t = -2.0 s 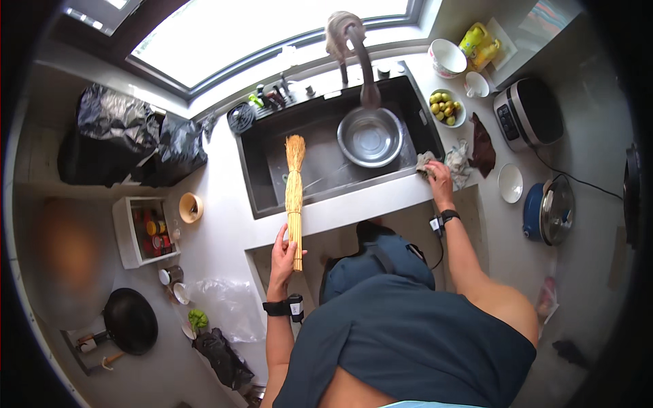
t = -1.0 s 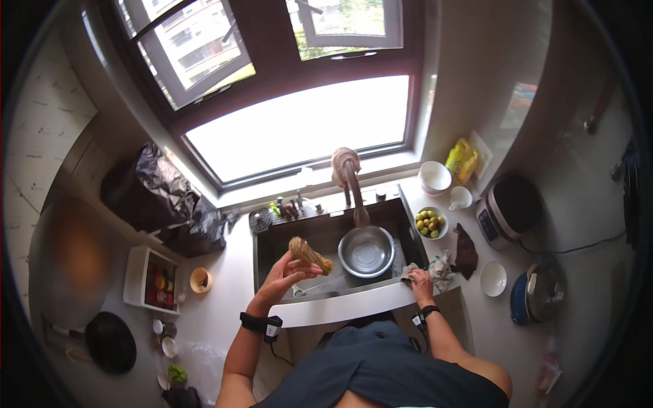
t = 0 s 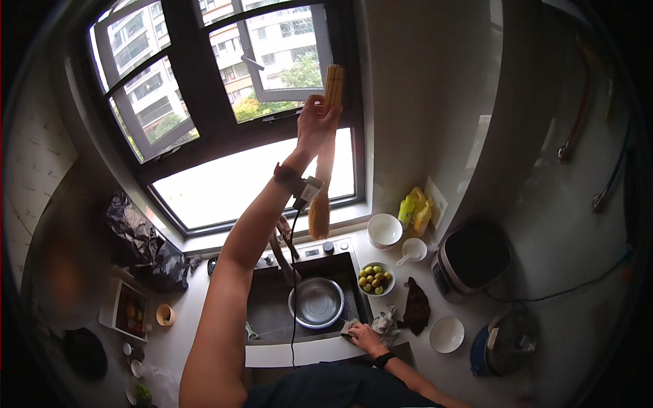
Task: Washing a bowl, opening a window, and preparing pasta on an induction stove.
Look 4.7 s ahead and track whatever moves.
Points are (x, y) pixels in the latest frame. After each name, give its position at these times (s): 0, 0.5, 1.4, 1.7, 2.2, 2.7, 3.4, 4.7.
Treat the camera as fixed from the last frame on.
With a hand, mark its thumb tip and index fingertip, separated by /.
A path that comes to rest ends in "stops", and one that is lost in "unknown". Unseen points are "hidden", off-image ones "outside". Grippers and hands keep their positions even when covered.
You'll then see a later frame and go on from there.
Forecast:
bamboo pot brush: (326, 155) (340, 134) (353, 122) (355, 120) (359, 118) (362, 128) stops
small grey rag: (350, 328) (350, 327) (349, 327) (349, 328) (350, 327) (350, 330) (242, 354) (174, 308)
left hand: (339, 108)/(329, 104) (348, 87)/(332, 85) (363, 80)/(348, 78) (363, 81)/(347, 78) (363, 100)/(349, 91) (299, 252)/(304, 235) (187, 395)/(187, 390) (170, 370)/(167, 365)
right hand: (352, 338)/(348, 331) (352, 340)/(348, 333) (352, 340)/(348, 333) (352, 340)/(348, 333) (353, 339)/(349, 334) (357, 336)/(352, 328) (250, 350)/(249, 343) (166, 300)/(164, 292)

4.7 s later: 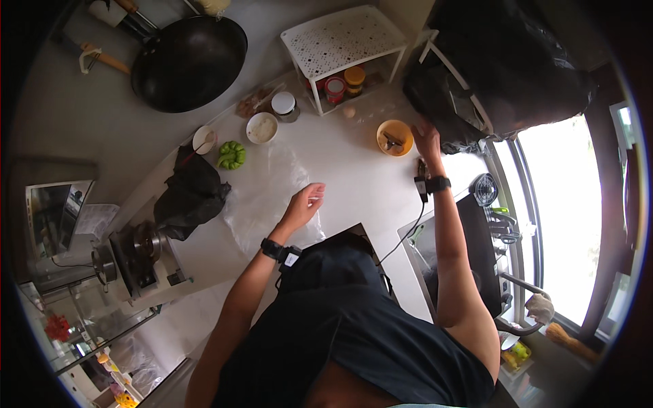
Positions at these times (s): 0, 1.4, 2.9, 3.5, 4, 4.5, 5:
clear plastic egg carton: (375, 108) (336, 165) (327, 167) (320, 180) (323, 183) (324, 181) (330, 180)
egg: (349, 112) (315, 181) (313, 194) hidden hidden (375, 186) (319, 187)
left hand: (321, 200)/(323, 187) (314, 188)/(310, 185) (297, 174)/(298, 168) (292, 179)/(294, 173) (294, 181)/(296, 177) (296, 181)/(299, 173) (302, 183)/(305, 176)
right hand: (413, 127)/(420, 116) (360, 148)/(369, 138) (319, 199)/(311, 186) (570, 353)/(602, 318) unknown

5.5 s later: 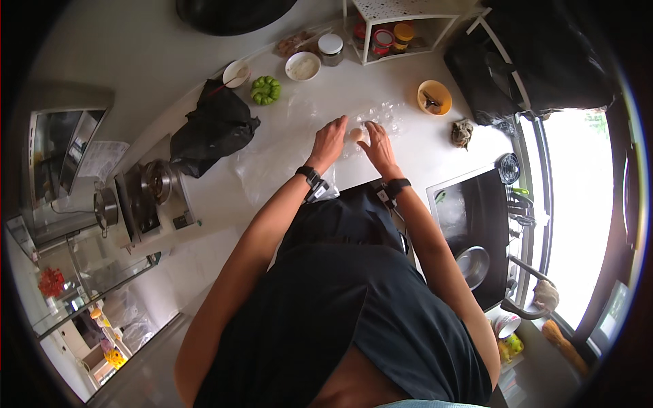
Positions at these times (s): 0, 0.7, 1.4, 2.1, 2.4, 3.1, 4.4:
small grey rag: (462, 133) (462, 133) (462, 133) (458, 135) (426, 119) outside outside
clear plastic egg carton: (373, 124) (383, 130) (390, 142) stops
egg: (356, 134) (360, 135) (371, 142) stops
left hand: (340, 131)/(344, 122) (361, 151)/(360, 127) (363, 158)/(362, 133) (362, 154)/(369, 142) (388, 137)/(385, 110) outside outside
right hand: (362, 141)/(364, 126) (400, 134)/(411, 127) (421, 148)/(430, 140) (457, 142)/(463, 132) (427, 132)/(435, 116) (457, 24)/(469, 18) (445, 18)/(457, 13)

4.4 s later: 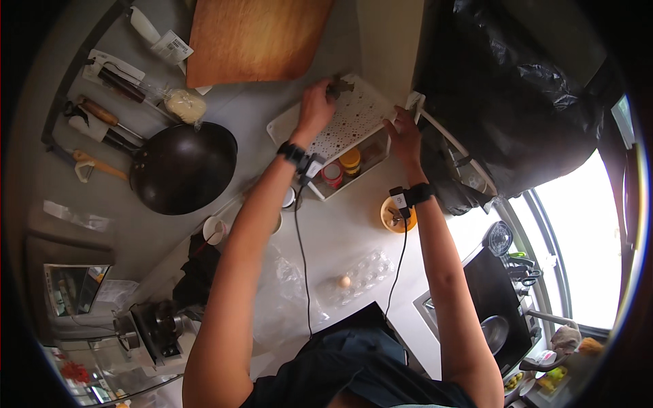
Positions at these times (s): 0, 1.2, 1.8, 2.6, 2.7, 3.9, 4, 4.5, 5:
small grey rag: (338, 88) (348, 94) (351, 85) (319, 155) (321, 149) (285, 196) (288, 207) (328, 266) (329, 268)
left hand: (329, 97)/(336, 86) (339, 109)/(349, 97) (343, 96)/(349, 87) (322, 155)/(318, 154) (332, 145)/(329, 144) (280, 190)/(280, 181) (282, 202)/(283, 194) (319, 276)/(311, 264) (251, 319)/(239, 318)
right hand: (384, 121)/(396, 107) (383, 122)/(391, 113) (384, 122)/(393, 112) (385, 120)/(394, 112) (385, 120)/(396, 112) (391, 131)/(397, 122) (392, 141)/(396, 131) (366, 279)/(362, 267) (333, 299)/(329, 287)

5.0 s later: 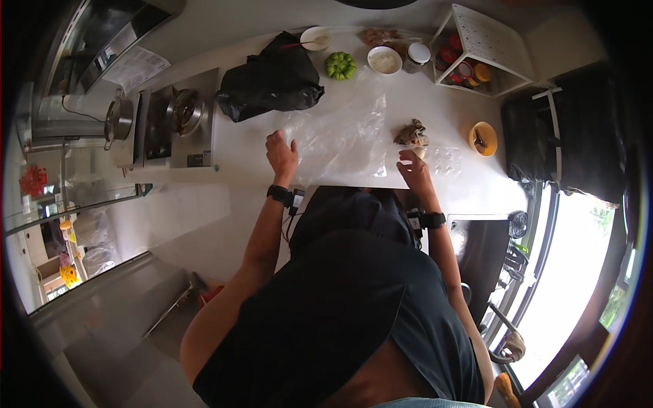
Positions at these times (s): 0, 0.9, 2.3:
clear plastic bag: (339, 135) (352, 141) (492, 41)
left hand: (294, 141)/(283, 133) (305, 154)/(301, 135) (459, 23)/(461, 5)
right hand: (399, 163)/(402, 151) (411, 155)/(408, 145) (532, 66)/(535, 62)

